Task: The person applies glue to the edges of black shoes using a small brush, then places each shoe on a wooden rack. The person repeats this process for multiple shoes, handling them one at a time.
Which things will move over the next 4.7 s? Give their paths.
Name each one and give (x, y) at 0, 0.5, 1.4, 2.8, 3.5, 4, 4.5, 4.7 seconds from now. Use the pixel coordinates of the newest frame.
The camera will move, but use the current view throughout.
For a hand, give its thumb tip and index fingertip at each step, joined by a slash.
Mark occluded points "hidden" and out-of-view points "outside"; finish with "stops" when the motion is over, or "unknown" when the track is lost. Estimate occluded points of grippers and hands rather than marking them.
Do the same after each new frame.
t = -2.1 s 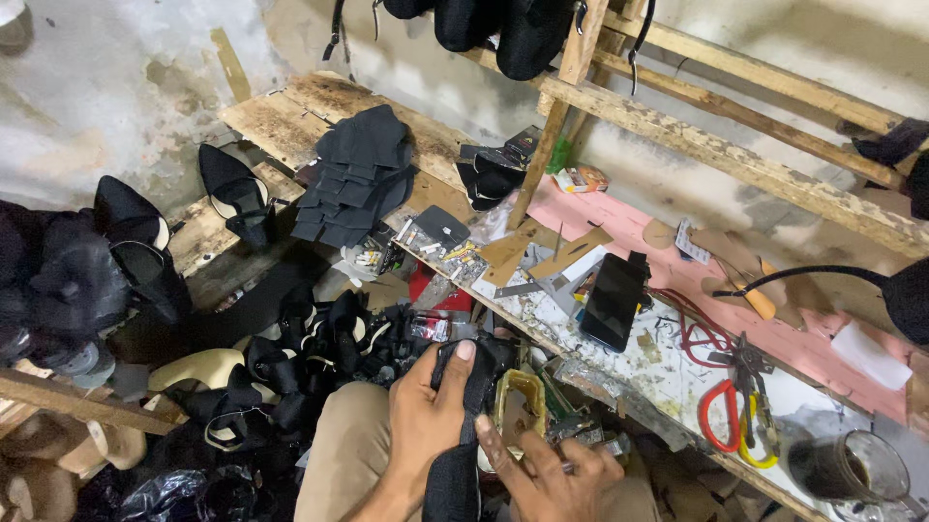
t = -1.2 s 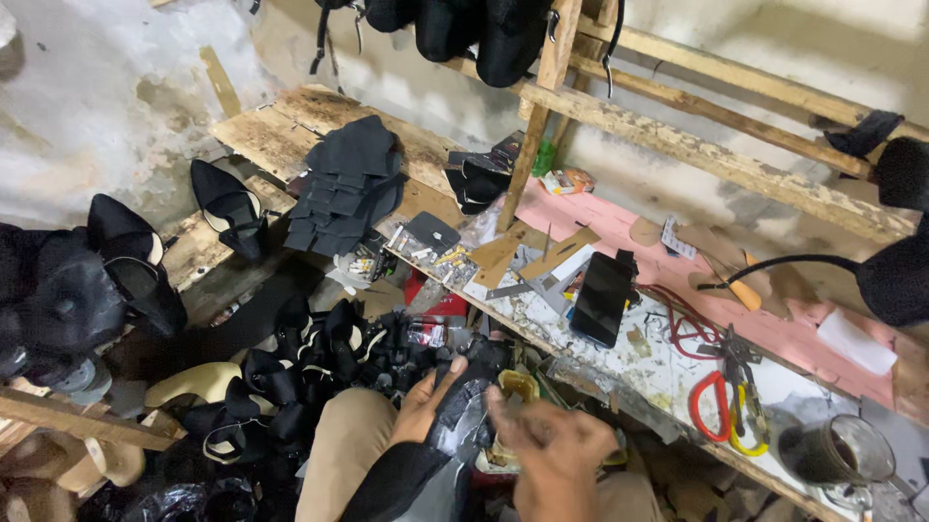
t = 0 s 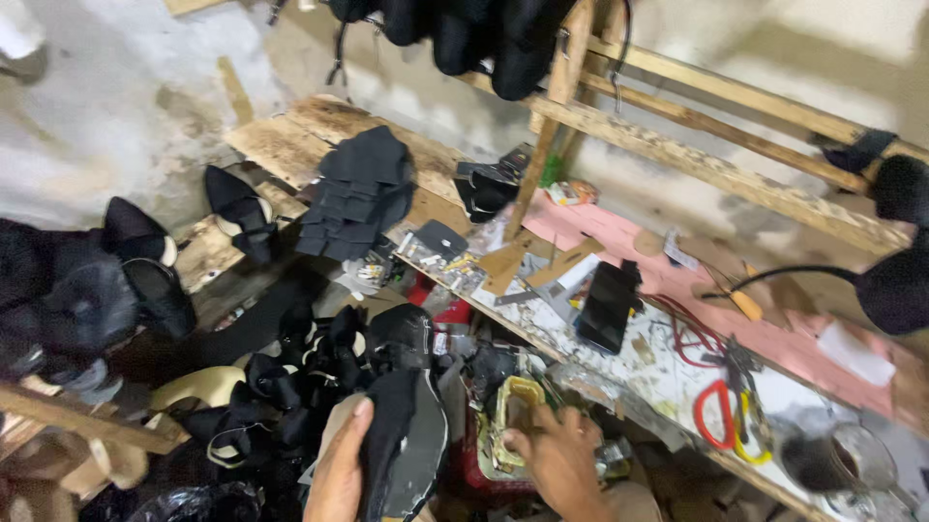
black pointed ankle-strap shoe: (402, 418) (409, 378) (455, 362) (424, 308) (402, 272) (380, 328) (303, 329) (333, 352)
left hand: (363, 402)/(379, 394) (369, 385)/(388, 375) (400, 395)/(446, 379) (374, 317)/(394, 320) (379, 328)/(414, 283) (326, 304)/(346, 311) (266, 269)/(329, 287) (281, 288)/(328, 306)
right hand: (506, 438)/(530, 432) (516, 408)/(500, 417) (508, 440)/(476, 401) (411, 381)/(404, 370) (511, 403)/(547, 322) (457, 422)/(431, 371) (467, 409)/(489, 348) (454, 411)/(486, 376)

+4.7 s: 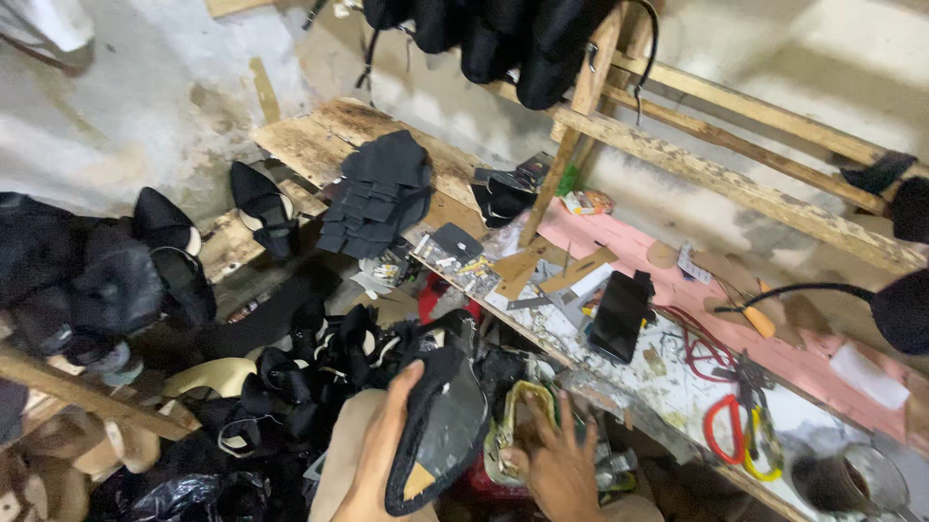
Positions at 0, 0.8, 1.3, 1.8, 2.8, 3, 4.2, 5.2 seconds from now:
black pointed ankle-strap shoe: (436, 413) (497, 412) (489, 432) (516, 417) (464, 417) (495, 395) (546, 478) (555, 472)
left hand: (405, 371)/(427, 377) (486, 377)/(502, 393) (481, 386)/(497, 406) (494, 387)/(513, 402) (437, 356)/(473, 356) (487, 376)/(488, 332) outside/(562, 432) (535, 505)/(554, 426)
right hand: (507, 449)/(529, 421) (524, 473)/(494, 464) (520, 496)/(495, 475) (519, 470)/(561, 423) (531, 448)/(547, 419) (525, 457)/(551, 451) (570, 462)/(568, 463) (603, 487)/(568, 474)

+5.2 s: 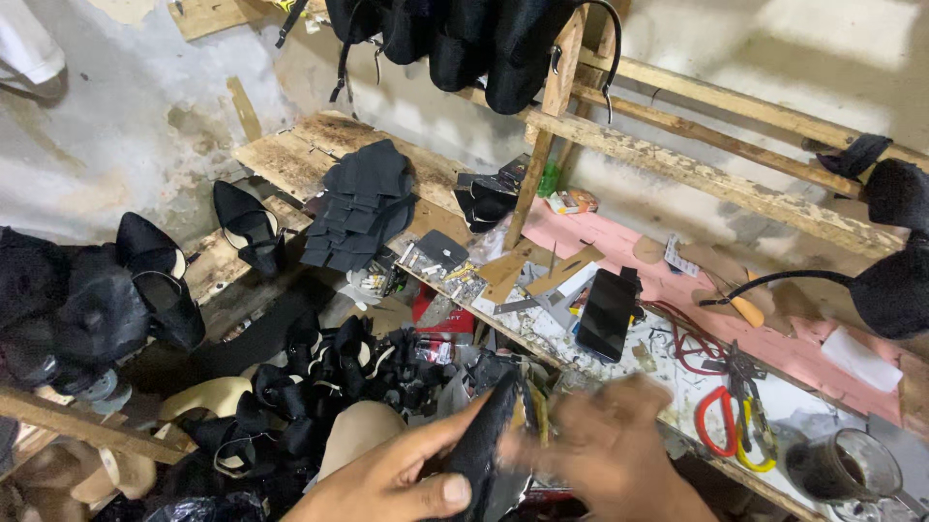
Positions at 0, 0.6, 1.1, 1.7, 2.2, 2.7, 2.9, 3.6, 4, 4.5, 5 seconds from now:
black pointed ankle-strap shoe: (491, 452) (404, 430) (425, 438) (507, 461) (485, 457) (466, 441) (454, 436) (490, 446) (446, 457) (383, 458) (454, 448)
left hand: (464, 481)/(496, 412) (386, 366)/(422, 377) (404, 398)/(425, 383) (500, 463)/(514, 396) (476, 423)/(483, 377) (456, 388)/(437, 344) (448, 384)/(408, 330) (467, 447)/(484, 384) (427, 401)/(445, 398) (353, 397)/(391, 402) (420, 408)/(448, 401)
right hand: (540, 465)/(503, 453) (541, 424)/(536, 391) (528, 431)/(535, 450) (571, 453)/(540, 402) (517, 489)/(489, 475) (536, 483)/(474, 499) (528, 497)/(479, 506) (529, 470)/(504, 457) (534, 465)/(505, 443) (505, 460)/(534, 459) (532, 467)/(500, 410)

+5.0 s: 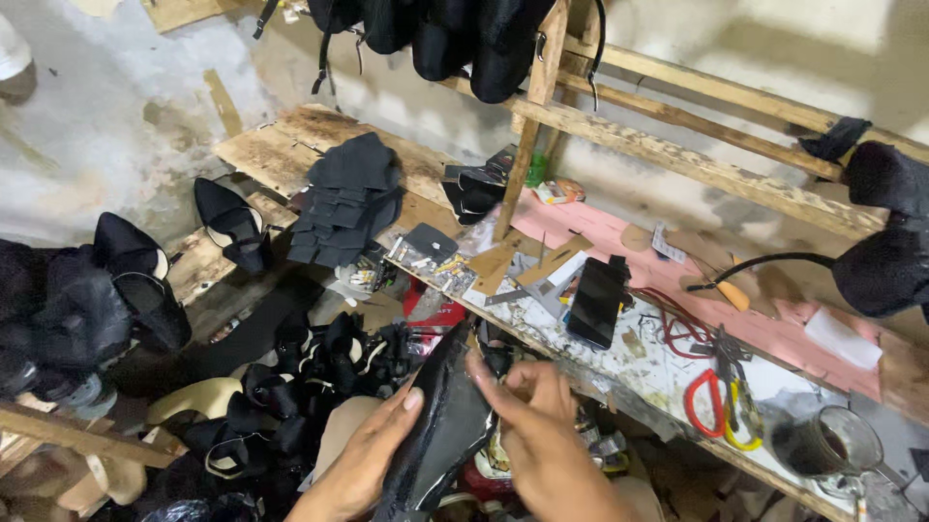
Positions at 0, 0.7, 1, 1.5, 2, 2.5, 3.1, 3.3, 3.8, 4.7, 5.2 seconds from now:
black pointed ankle-strap shoe: (440, 432) (423, 442) (394, 424) (500, 305) (752, 197) (766, 204) (788, 199) stops
black pointed ankle-strap shoe: (139, 280) (139, 280) (139, 280) (139, 280) (139, 280) (139, 280) (139, 280) (139, 280) (139, 280) (390, 261) (469, 357)
left hand: (404, 394)/(433, 387) (373, 390)/(395, 375) (339, 346)/(360, 339) (452, 248)/(443, 199) (666, 236)/(662, 206) (564, 315)/(576, 299) (395, 264)/(403, 258) (418, 183)/(428, 186) (276, 231)/(249, 226) (354, 320)/(357, 312) (452, 416)/(456, 395)
right hand: (513, 445)/(481, 392) (459, 473)/(408, 436) (363, 511)/(357, 501) (522, 428)/(712, 399) (721, 241)/(838, 202) (763, 232)/(915, 183) (560, 313)/(567, 276) (521, 247)/(527, 213) (473, 282)/(468, 255) (466, 268)/(495, 233) (526, 324)/(553, 288)

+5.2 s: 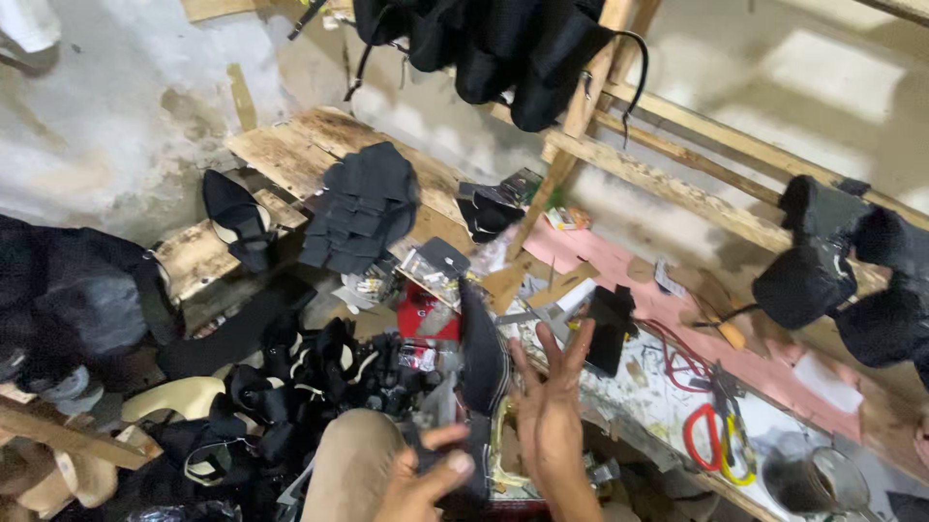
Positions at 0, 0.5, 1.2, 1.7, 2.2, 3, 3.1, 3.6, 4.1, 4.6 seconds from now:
black pointed ankle-strap shoe: (473, 391) (455, 405) (517, 376) (562, 391) (568, 406) (559, 443) (539, 440) (493, 448) (489, 462) (442, 471)
left hand: (461, 465)/(464, 439) (399, 448)/(435, 425) (478, 425)/(492, 408) (516, 445)/(529, 426) (518, 429)/(536, 425) (512, 430)/(521, 376) (495, 437)/(507, 378) (461, 368)/(483, 362) (475, 386)/(493, 387) (437, 392)/(449, 398)
right hand: (571, 377)/(592, 334) (518, 467)/(540, 447) (553, 468)/(542, 421) (561, 469)/(551, 431) (572, 464)/(565, 446) (542, 507)/(620, 442) (585, 437)/(591, 395) (545, 449)/(528, 413) (554, 455)/(523, 422) (514, 493)/(536, 452)

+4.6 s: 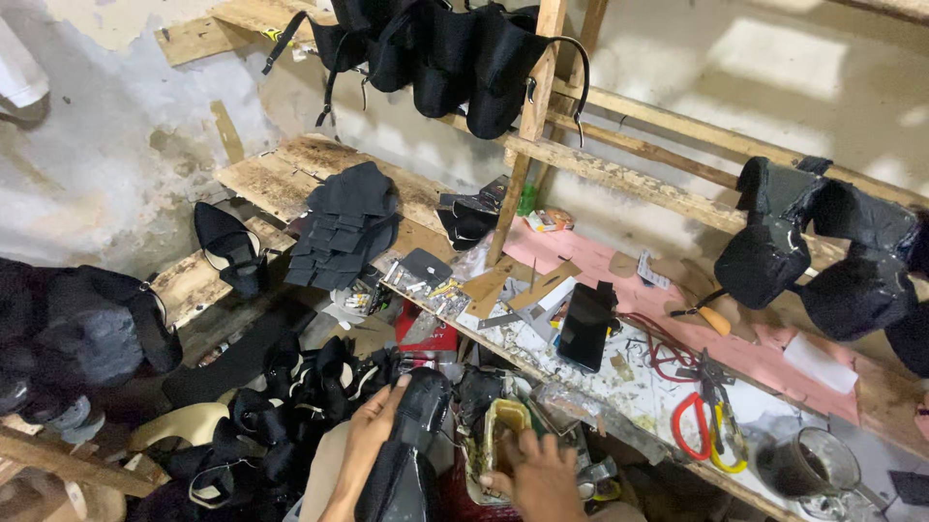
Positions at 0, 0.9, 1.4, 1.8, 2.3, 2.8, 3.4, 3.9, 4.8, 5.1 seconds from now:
black pointed ankle-strap shoe: (404, 457) (446, 435) (443, 424) (455, 430) (430, 444) (436, 397) (376, 410) (409, 398) (473, 391) (476, 390)
left hand: (402, 383)/(416, 389) (449, 368)/(461, 381) (438, 349)/(453, 360) (452, 362)/(464, 379) (446, 374)/(471, 378) (408, 317)/(419, 322) (336, 383)/(367, 376) (358, 373)/(401, 380) (429, 424)/(447, 404) (432, 417)/(452, 397)
right hand: (484, 478)/(508, 438) (508, 431)/(483, 392) (505, 434)/(467, 420) (484, 463)/(458, 431) (482, 465)/(457, 444) (431, 482)/(511, 378) (495, 459)/(506, 447) (491, 458)/(505, 425) (531, 415)/(517, 379) (512, 441)/(489, 420)

